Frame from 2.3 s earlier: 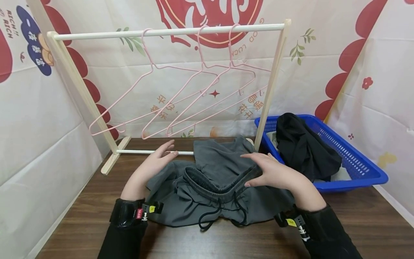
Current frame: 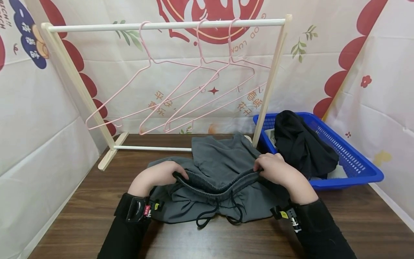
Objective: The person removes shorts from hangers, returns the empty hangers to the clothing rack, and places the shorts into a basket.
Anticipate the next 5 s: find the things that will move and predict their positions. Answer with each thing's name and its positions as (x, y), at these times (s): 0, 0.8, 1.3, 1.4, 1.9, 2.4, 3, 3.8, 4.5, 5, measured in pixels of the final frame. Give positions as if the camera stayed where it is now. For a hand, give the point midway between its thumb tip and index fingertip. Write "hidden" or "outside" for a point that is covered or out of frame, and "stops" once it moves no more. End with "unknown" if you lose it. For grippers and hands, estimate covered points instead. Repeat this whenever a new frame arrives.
gray drawstring shorts: (218, 183) (217, 183) (217, 178) (218, 178) (215, 173) (216, 168) (214, 167) (216, 167) (216, 166) (215, 163)
left hand: (186, 178) (184, 160) (178, 150) (177, 149) (175, 146) (187, 143) (200, 141) (214, 138) (216, 136) (220, 131)
right hand: (264, 172) (269, 159) (273, 151) (273, 151) (265, 145) (259, 144) (253, 139) (241, 136) (231, 136) (231, 133)

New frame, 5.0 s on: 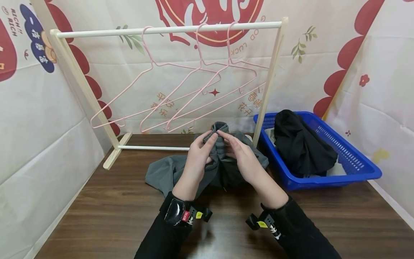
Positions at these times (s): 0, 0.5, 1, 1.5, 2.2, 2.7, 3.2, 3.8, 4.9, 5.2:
gray drawstring shorts: (215, 163) (213, 160) (211, 158) (213, 152) (217, 147) (217, 141) (223, 135) (225, 134) (218, 145) (224, 143)
left hand: (220, 132) (223, 135) (217, 129) (219, 129) (216, 118) (213, 107) (219, 100) (218, 99) (188, 105) (188, 111)
right hand: (231, 134) (232, 136) (232, 139) (242, 151) (245, 156) (241, 159) (230, 163) (226, 157) (245, 153) (254, 144)

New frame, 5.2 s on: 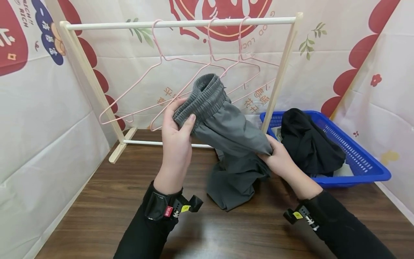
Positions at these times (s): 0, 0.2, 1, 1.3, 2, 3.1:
gray drawstring shorts: (232, 140) (237, 141) (245, 148) (246, 149) (253, 151) (258, 154)
left hand: (198, 106) (199, 111) (206, 138) (208, 145) (219, 156) (227, 154)
right hand: (261, 142) (267, 137) (277, 127) (279, 125) (285, 118) (285, 113)

